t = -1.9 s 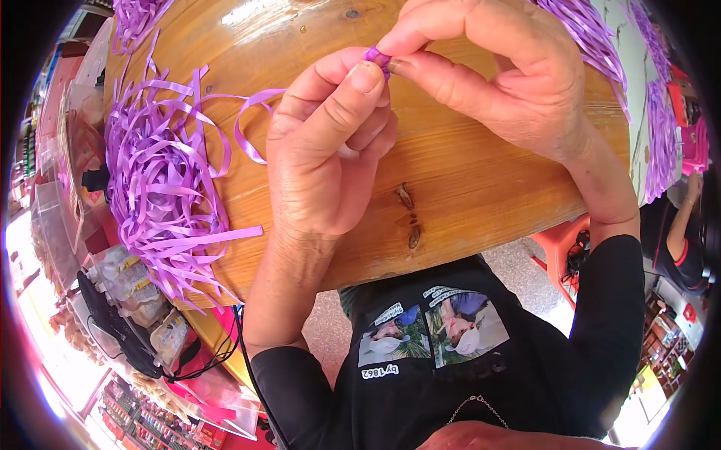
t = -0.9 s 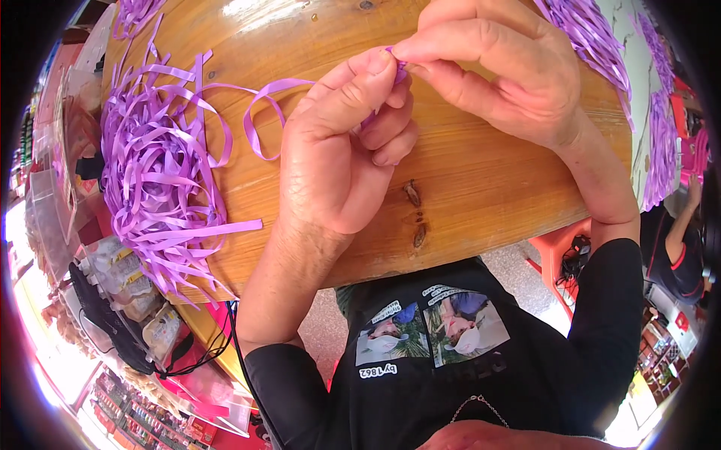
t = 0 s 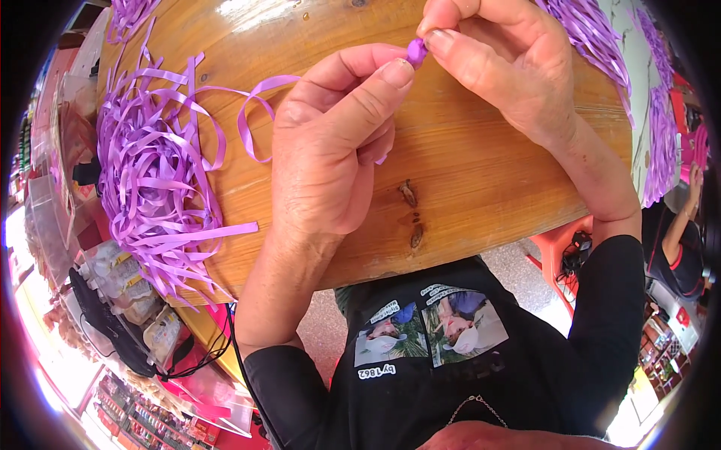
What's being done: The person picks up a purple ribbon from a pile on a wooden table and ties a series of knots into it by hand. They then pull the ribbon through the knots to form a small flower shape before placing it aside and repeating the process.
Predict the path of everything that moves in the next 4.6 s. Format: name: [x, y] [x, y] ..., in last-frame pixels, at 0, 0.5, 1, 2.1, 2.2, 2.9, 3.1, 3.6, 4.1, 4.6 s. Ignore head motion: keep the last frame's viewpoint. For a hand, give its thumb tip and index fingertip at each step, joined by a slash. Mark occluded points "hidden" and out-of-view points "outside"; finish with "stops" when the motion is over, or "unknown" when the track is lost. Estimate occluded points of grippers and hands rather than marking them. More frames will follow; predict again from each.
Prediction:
purple satin ribbon with knots: [416, 52] [399, 45] [390, 57] [362, 108] [370, 113] [399, 135] [442, 95] [411, 65] [370, 98] [338, 153]
left hand: [400, 62]/[408, 52] [381, 57]/[385, 55] [380, 60]/[373, 52] [348, 130]/[348, 108] [358, 130]/[359, 108] [278, 172]/[279, 167] [150, 213]/[172, 209] [118, 210]/[124, 191] [54, 233]/[65, 234] [66, 251]/[74, 241]
right hand: [463, 58]/[466, 56] [454, 12]/[440, 3] [449, 53]/[432, 33] [410, 70]/[367, 0] [404, 92]/[363, 29] [522, 105]/[534, 99] [608, 96]/[616, 89] [635, 100]/[634, 91] [618, 102]/[620, 96] [627, 98]/[627, 86]

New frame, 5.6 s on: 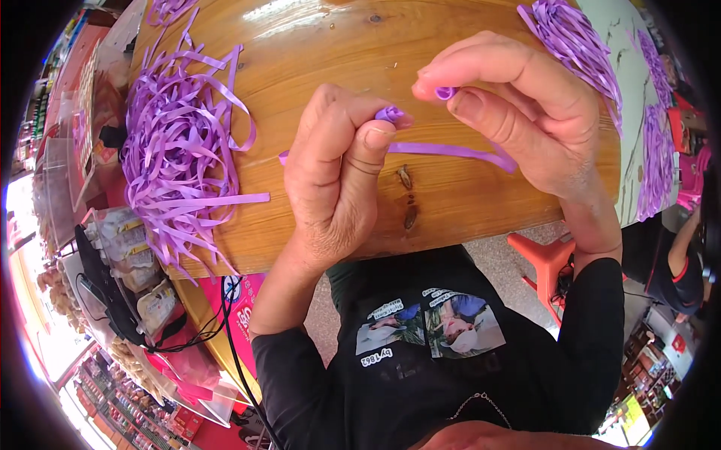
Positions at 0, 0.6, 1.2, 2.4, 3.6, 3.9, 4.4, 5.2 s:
purple satin ribbon with knots: [434, 150] [427, 153] [430, 163] [441, 164] [428, 162] [420, 160] [409, 156] [407, 152]
left hand: [394, 121]/[395, 118] [412, 134]/[401, 122] [418, 142]/[407, 131] [430, 153]/[426, 148] [409, 151]/[416, 132] [407, 133]/[407, 112] [391, 122]/[385, 101] [382, 108]/[387, 113]
right hand: [460, 105]/[433, 76] [437, 127]/[426, 101] [436, 142]/[420, 116] [441, 149]/[431, 123] [441, 134]/[420, 109] [439, 129]/[421, 105] [422, 123]/[405, 97] [422, 126]/[416, 99]

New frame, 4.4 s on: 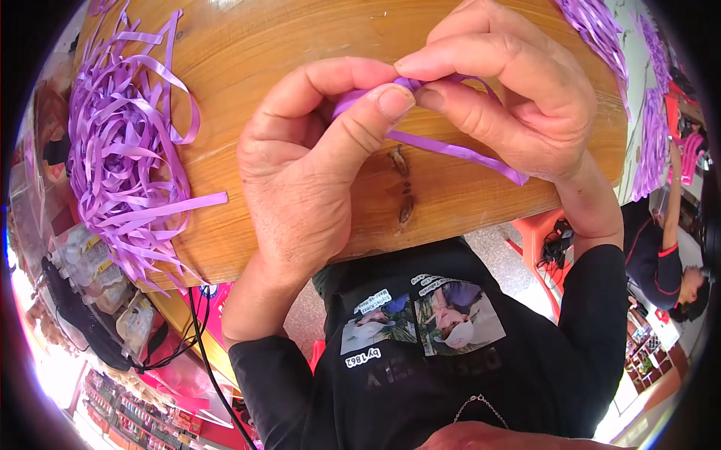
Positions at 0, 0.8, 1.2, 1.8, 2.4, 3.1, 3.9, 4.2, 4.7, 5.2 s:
purple satin ribbon with knots: [422, 143] [423, 138] [438, 136] [434, 143] [457, 146] [422, 121] [467, 145] [450, 141] [470, 145] [408, 114]
left hand: [396, 89]/[385, 58] [383, 69]/[388, 75] [383, 71]/[387, 86] [411, 98]/[402, 99] [424, 118]/[405, 119] [463, 179]/[429, 161] [425, 124]/[421, 113] [413, 119]/[410, 101] [428, 139]/[414, 118] [469, 198]/[442, 156]
right hand: [442, 93]/[422, 52] [446, 99]/[444, 57] [437, 98]/[432, 63] [464, 115]/[450, 74] [448, 124]/[441, 85] [478, 141]/[476, 116] [480, 131]/[466, 82] [484, 129]/[455, 81] [502, 147]/[457, 86] [463, 212]/[458, 146]

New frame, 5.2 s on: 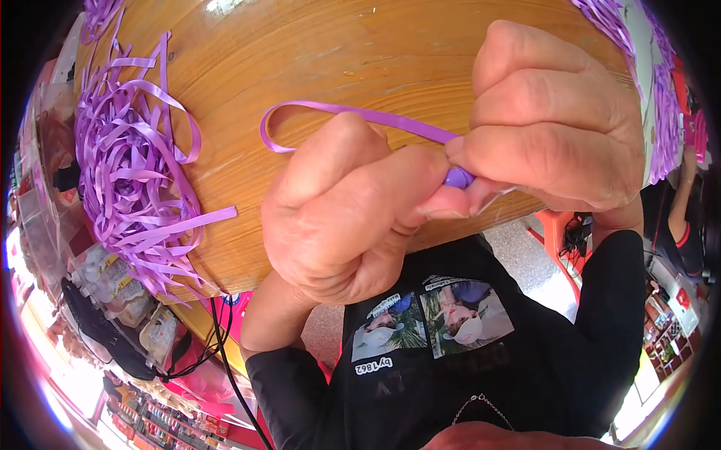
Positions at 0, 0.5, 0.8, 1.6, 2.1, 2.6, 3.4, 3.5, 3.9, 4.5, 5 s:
purple satin ribbon with knots: [394, 120] [358, 104] [355, 107] [448, 133] [429, 117] [631, 25] hidden hidden hidden hidden hidden
purple satin ribbon: hidden hidden hidden hidden hidden hidden hidden hidden [179, 147] [238, 180] [292, 176]
left hand: [468, 203]/[436, 160] [458, 229]/[433, 180] [433, 175]/[415, 152] [375, 111]/[400, 107] [373, 104]/[363, 78] [380, 112]/[377, 81] [463, 176]/[457, 152] [467, 174]/[461, 152] [477, 178]/[467, 161] [410, 90]/[239, 4] [459, 52]/[453, 46]
right hand: [461, 219]/[448, 150] [465, 232]/[469, 193] [448, 168]/[466, 187] [438, 135]/[418, 43] [434, 92]/[415, 43] unknown

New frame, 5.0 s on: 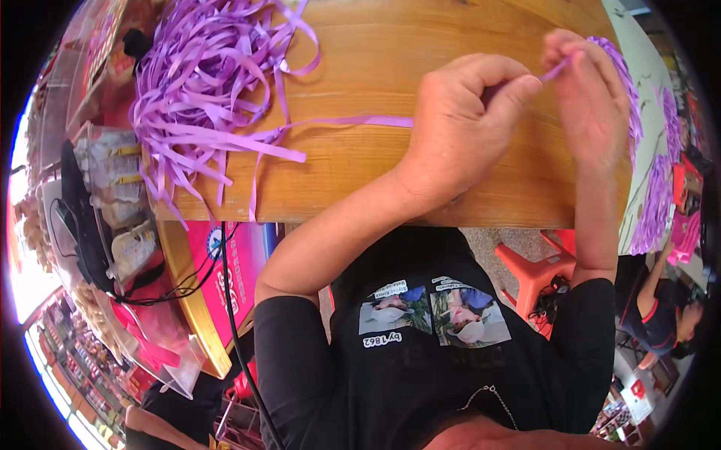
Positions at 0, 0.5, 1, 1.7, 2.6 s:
purple satin ribbon: [389, 120] [387, 118] [528, 102] [385, 146] [500, 79]
left hand: [529, 82]/[524, 80] [520, 99]/[519, 94] [510, 92]/[506, 90] [514, 83]/[510, 70] [499, 79]/[500, 84]
right hand: [580, 63]/[565, 44] [536, 109]/[533, 81] [549, 122]/[538, 112] [528, 86]/[514, 53] [527, 96]/[520, 70]

